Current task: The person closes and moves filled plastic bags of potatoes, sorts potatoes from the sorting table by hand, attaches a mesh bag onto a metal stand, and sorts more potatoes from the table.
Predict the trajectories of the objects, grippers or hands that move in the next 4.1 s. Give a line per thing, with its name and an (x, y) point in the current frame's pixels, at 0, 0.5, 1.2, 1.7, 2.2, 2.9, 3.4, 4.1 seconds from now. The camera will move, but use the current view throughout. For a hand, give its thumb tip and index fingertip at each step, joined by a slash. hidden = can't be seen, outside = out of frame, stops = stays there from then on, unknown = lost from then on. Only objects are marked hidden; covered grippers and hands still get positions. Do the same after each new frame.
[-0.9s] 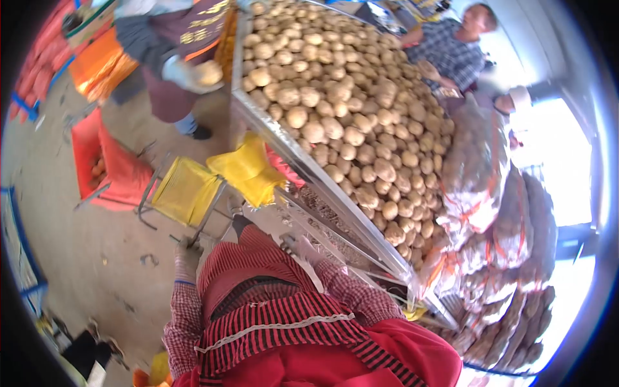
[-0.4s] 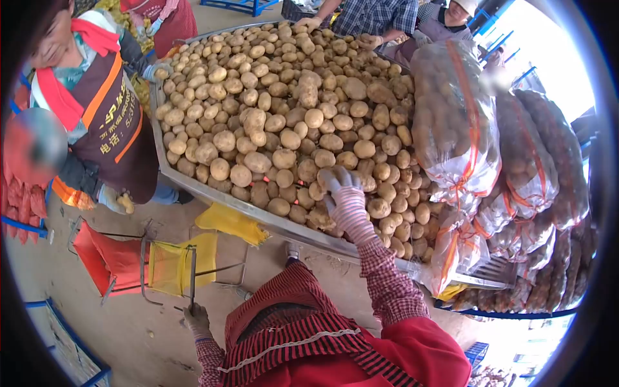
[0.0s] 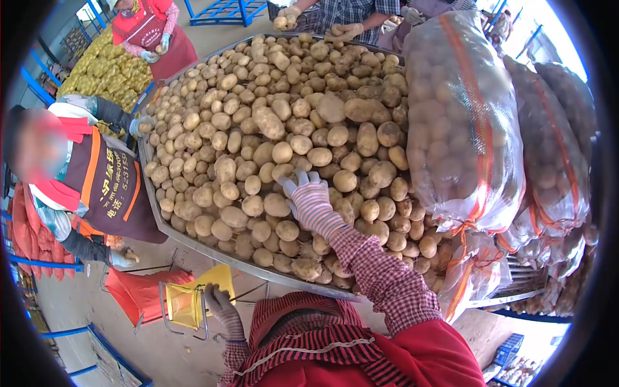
oblong potato: hidden (325, 230) (272, 261) (245, 271) (261, 290) (267, 297) (259, 277) (279, 247)
round potato: (277, 204) (277, 204) (277, 204) (273, 207) (271, 237) (281, 263) (255, 238) (257, 193)
left hand: (215, 289)/(211, 283) (295, 239)/(296, 227) (281, 276)/(265, 243) (241, 271)/(247, 253) (252, 266)/(264, 246) (266, 287)/(286, 256) (235, 250)/(270, 247) (269, 221)/(280, 211)
right hand: (291, 202)/(285, 177) (341, 202)/(328, 200) (274, 252)/(273, 235) (273, 218)/(260, 197) (269, 248)/(262, 212) (289, 228)/(270, 223) (285, 229)/(278, 229) (326, 186)/(331, 169)

